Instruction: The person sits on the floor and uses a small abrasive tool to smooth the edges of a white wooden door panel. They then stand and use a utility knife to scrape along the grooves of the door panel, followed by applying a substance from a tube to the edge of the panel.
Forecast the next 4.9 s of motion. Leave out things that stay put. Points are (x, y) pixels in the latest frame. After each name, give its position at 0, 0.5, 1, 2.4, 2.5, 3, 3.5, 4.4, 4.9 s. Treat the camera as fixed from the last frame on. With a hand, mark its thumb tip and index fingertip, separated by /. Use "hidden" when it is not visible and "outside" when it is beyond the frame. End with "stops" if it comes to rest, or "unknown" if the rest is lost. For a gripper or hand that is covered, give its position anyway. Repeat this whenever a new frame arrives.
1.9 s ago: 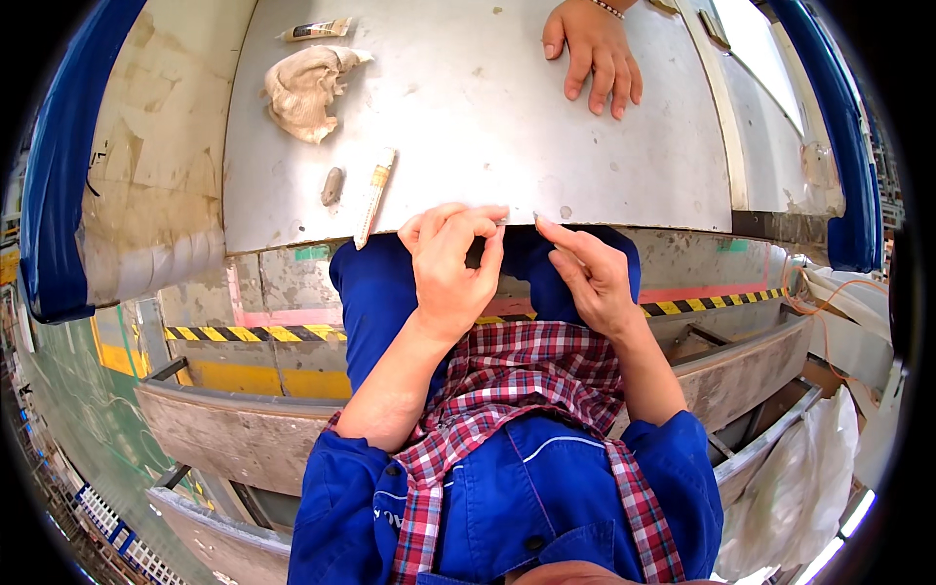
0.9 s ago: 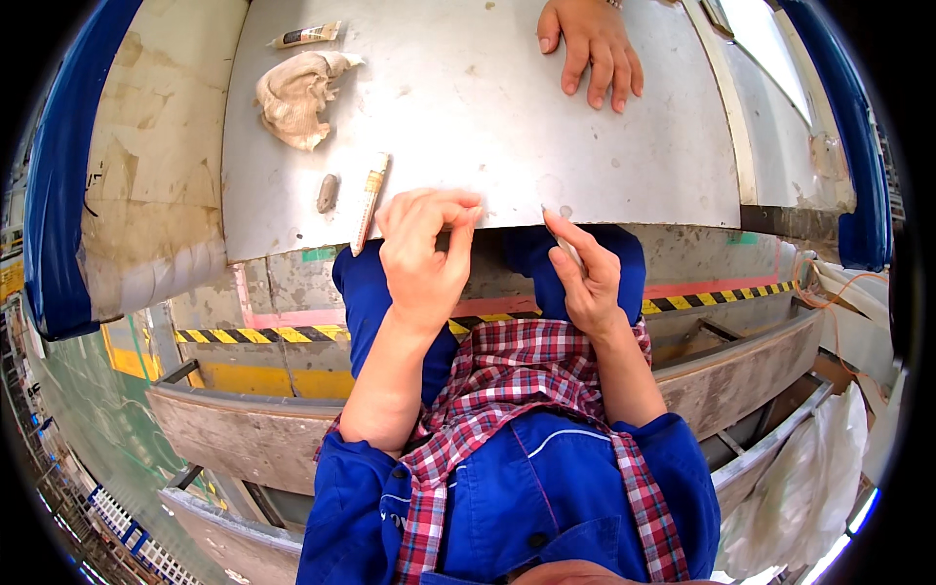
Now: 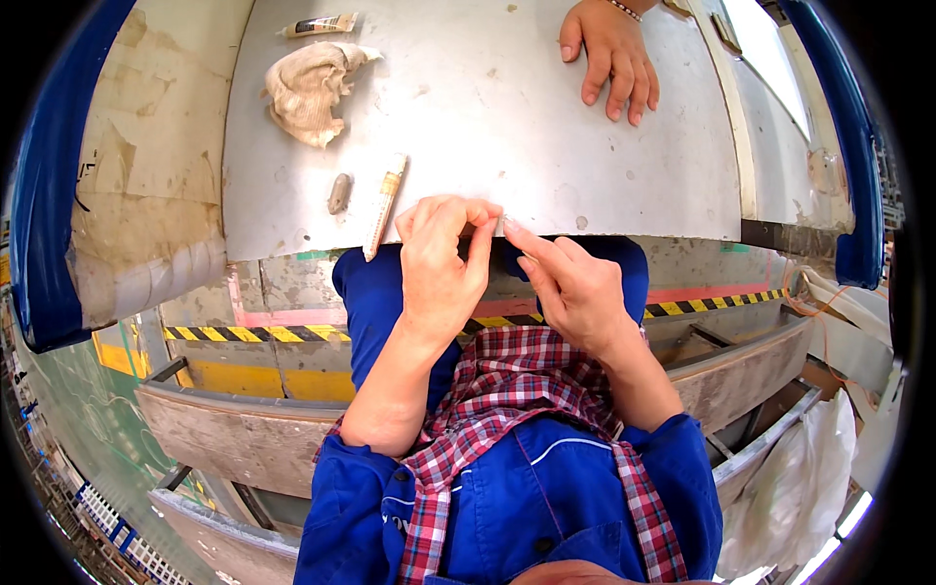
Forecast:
small metal scraper knife with pale wrapped handle: (509, 227) (513, 229) (508, 225) (519, 231) (522, 234) (518, 239) (521, 234) (535, 252) (520, 246)
left hand: (488, 222)/(483, 223) (484, 222)/(480, 230) (474, 234)/(476, 242) (477, 234)/(478, 243) (476, 234)/(478, 243) (476, 236)/(479, 241) (478, 237)/(481, 243) (482, 249)/(492, 236) (476, 247)/(476, 247)
right hand: (528, 262)/(512, 227) (537, 267)/(516, 234) (529, 261)/(510, 225) (544, 268)/(521, 237) (548, 269)/(526, 237) (549, 271)/(525, 238) (541, 270)/(520, 235) (539, 258)/(517, 267) (517, 248)/(494, 268)

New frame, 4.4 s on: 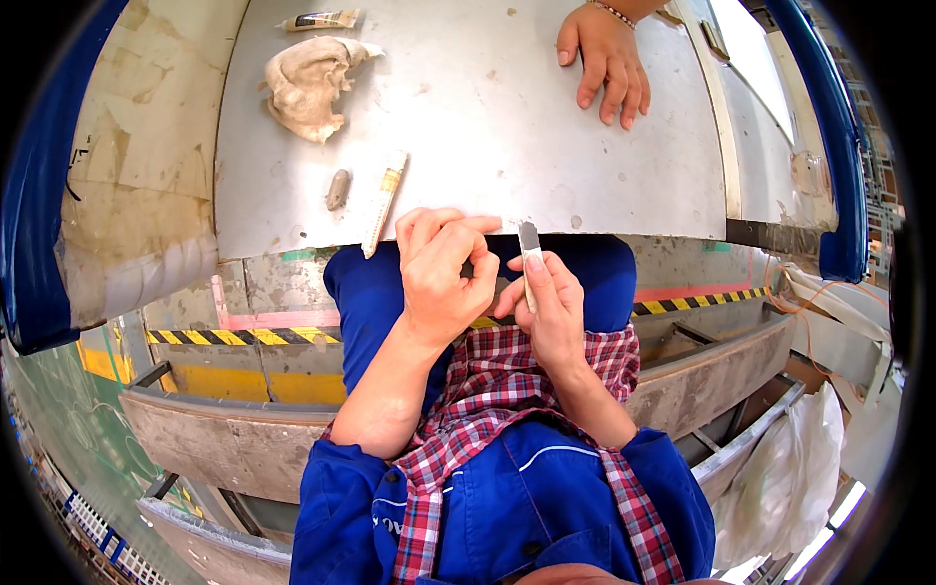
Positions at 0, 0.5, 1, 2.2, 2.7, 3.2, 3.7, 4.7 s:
small metal scraper knife with pale wrapped handle: (529, 252) (515, 245) (527, 237) (520, 230) (505, 232) (514, 239) (511, 232) (519, 235)
left hand: (479, 248)/(490, 235) (473, 246)/(474, 246) (500, 240)/(494, 251) (486, 240)/(479, 256) (485, 244)/(482, 256) (486, 241)/(482, 257) (482, 245)/(480, 257) (471, 247)/(469, 260)
right hand: (534, 258)/(511, 266) (512, 248)/(489, 268) (522, 256)/(525, 248) (528, 269)/(520, 232) (518, 267)/(508, 237) (523, 272)/(511, 243) (524, 265)/(515, 238) (533, 268)/(520, 242)

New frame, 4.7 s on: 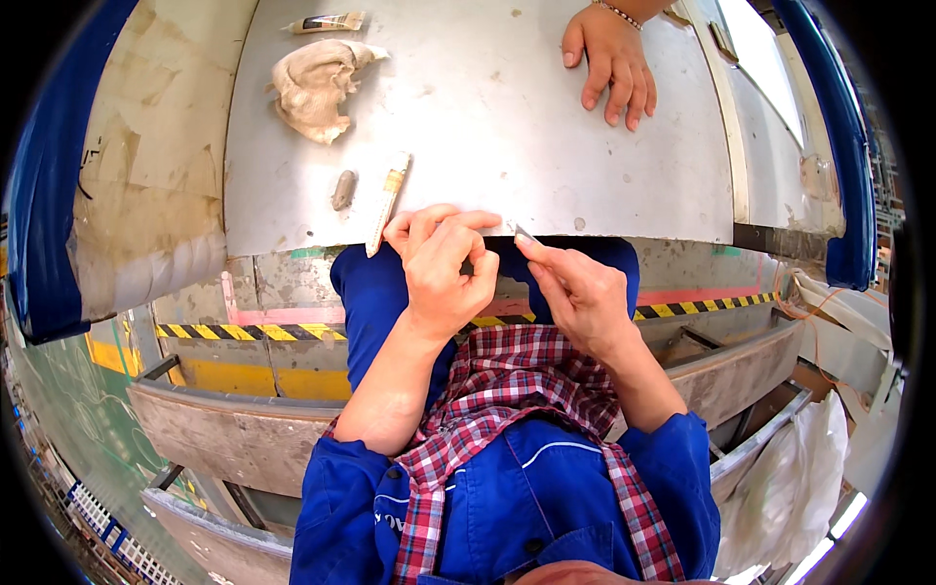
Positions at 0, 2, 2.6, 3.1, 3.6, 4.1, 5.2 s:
small metal scraper knife with pale wrapped handle: (524, 235) (517, 232) (525, 243) (518, 232) (528, 247) (540, 253) (525, 234)
left hand: (475, 247)/(472, 259) (485, 242)/(479, 254) (482, 246)/(477, 259) (482, 246)/(477, 257) (484, 247)/(476, 259) (487, 242)/(477, 260) (504, 232)/(485, 254)
right hand: (538, 268)/(525, 242) (531, 264)/(517, 237) (539, 269)/(525, 242) (534, 264)/(520, 239) (548, 269)/(538, 241) (550, 253)/(520, 263) (525, 252)/(519, 249)

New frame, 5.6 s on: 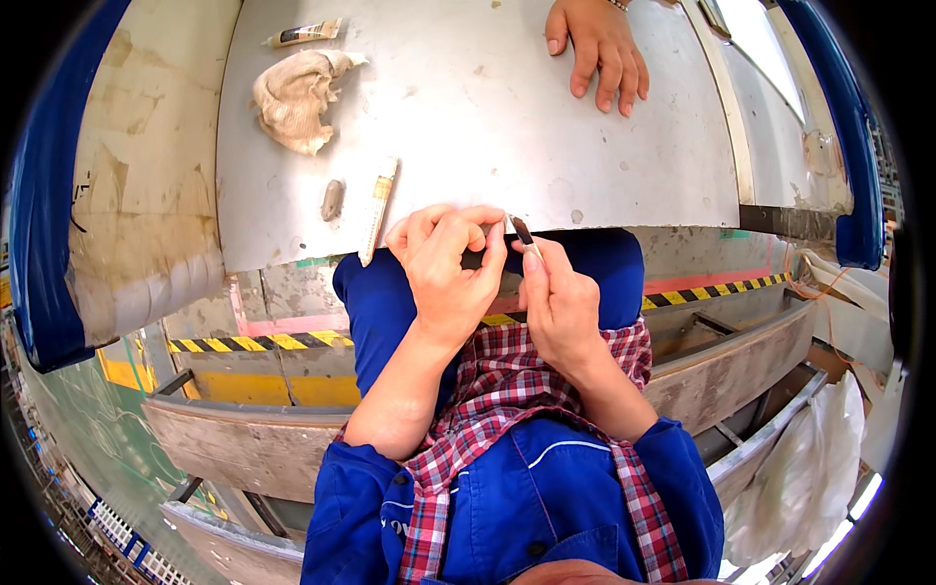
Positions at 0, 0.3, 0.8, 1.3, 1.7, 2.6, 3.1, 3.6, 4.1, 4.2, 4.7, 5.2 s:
small metal scraper knife with pale wrapped handle: (528, 241) (541, 232) (505, 225) (511, 233) (523, 229) (531, 227) (513, 230) (530, 231) (516, 228) (517, 228) (533, 232) (517, 230)
left hand: (496, 230)/(485, 248) (493, 228)/(479, 247) (484, 226)/(473, 249) (488, 231)/(476, 252) (484, 231)/(466, 259) (492, 236)/(478, 263) (485, 236)/(475, 261) (495, 244)/(488, 257) (471, 242)/(462, 264) (471, 243)/(464, 262) (478, 243)/(473, 258) (473, 244)/(463, 264)
right hand: (526, 260)/(523, 244) (544, 259)/(540, 220) (520, 258)/(512, 228) (527, 268)/(517, 242) (531, 252)/(525, 225) (541, 257)/(531, 228) (533, 258)/(521, 233) (543, 255)/(534, 230) (540, 258)/(527, 232) (542, 261)/(528, 235) (549, 259)/(536, 233) (539, 260)/(524, 237)

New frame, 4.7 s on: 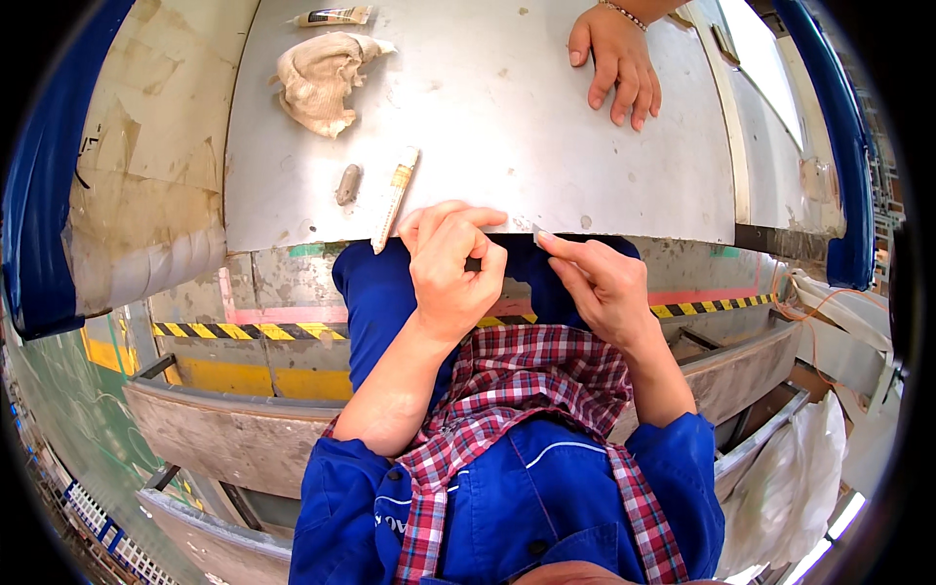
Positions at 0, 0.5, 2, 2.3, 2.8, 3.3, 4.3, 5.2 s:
small metal scraper knife with pale wrapped handle: (540, 234) (524, 231) (537, 235) (525, 216) (531, 209) (549, 224) (522, 226) (521, 222)
left hand: (486, 241)/(481, 255) (481, 242)/(471, 260) (484, 237)/(478, 255) (491, 228)/(487, 242) (497, 223)/(486, 232) (499, 227)/(487, 236) (523, 256)/(509, 264) (522, 254)/(506, 257)
right hand: (553, 262)/(542, 236) (543, 262)/(530, 239) (547, 262)/(536, 235) (537, 237)/(529, 219) (539, 224)/(532, 203) (536, 229)/(533, 205) (535, 233)/(532, 211) (525, 231)/(523, 205)

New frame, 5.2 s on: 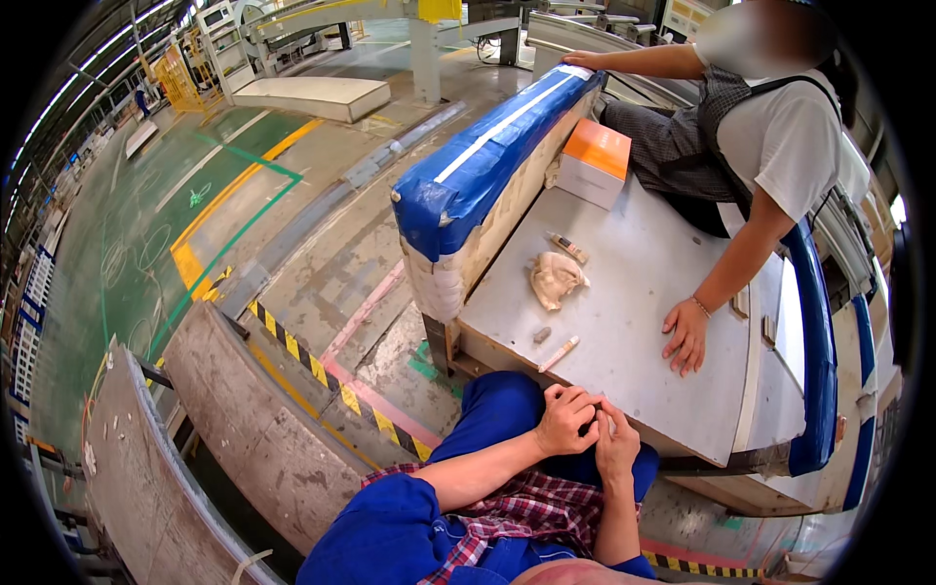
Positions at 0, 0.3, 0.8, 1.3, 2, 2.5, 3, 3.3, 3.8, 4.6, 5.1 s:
small metal scraper knife with pale wrapped handle: (601, 408) (599, 411) (608, 416) (596, 430) (586, 440) (596, 446) (609, 441) (604, 427) (608, 423) (607, 419) (595, 412)
left hand: (596, 421)/(587, 419) (596, 422)/(585, 422) (599, 412)/(599, 396) (587, 415)/(592, 399) (577, 431)/(588, 410) (575, 418)/(578, 403) (596, 394)/(592, 392) (589, 386)/(591, 384) (600, 424)/(592, 429) (604, 413)/(599, 441) (592, 405)/(588, 436)
right hand: (601, 413)/(606, 399) (601, 416)/(605, 403) (613, 425)/(607, 409) (602, 432)/(595, 420) (590, 445)/(583, 437) (602, 446)/(594, 438) (613, 445)/(600, 438) (607, 431)/(606, 419) (609, 425)/(604, 424) (605, 424)/(596, 427) (594, 421)/(585, 424)

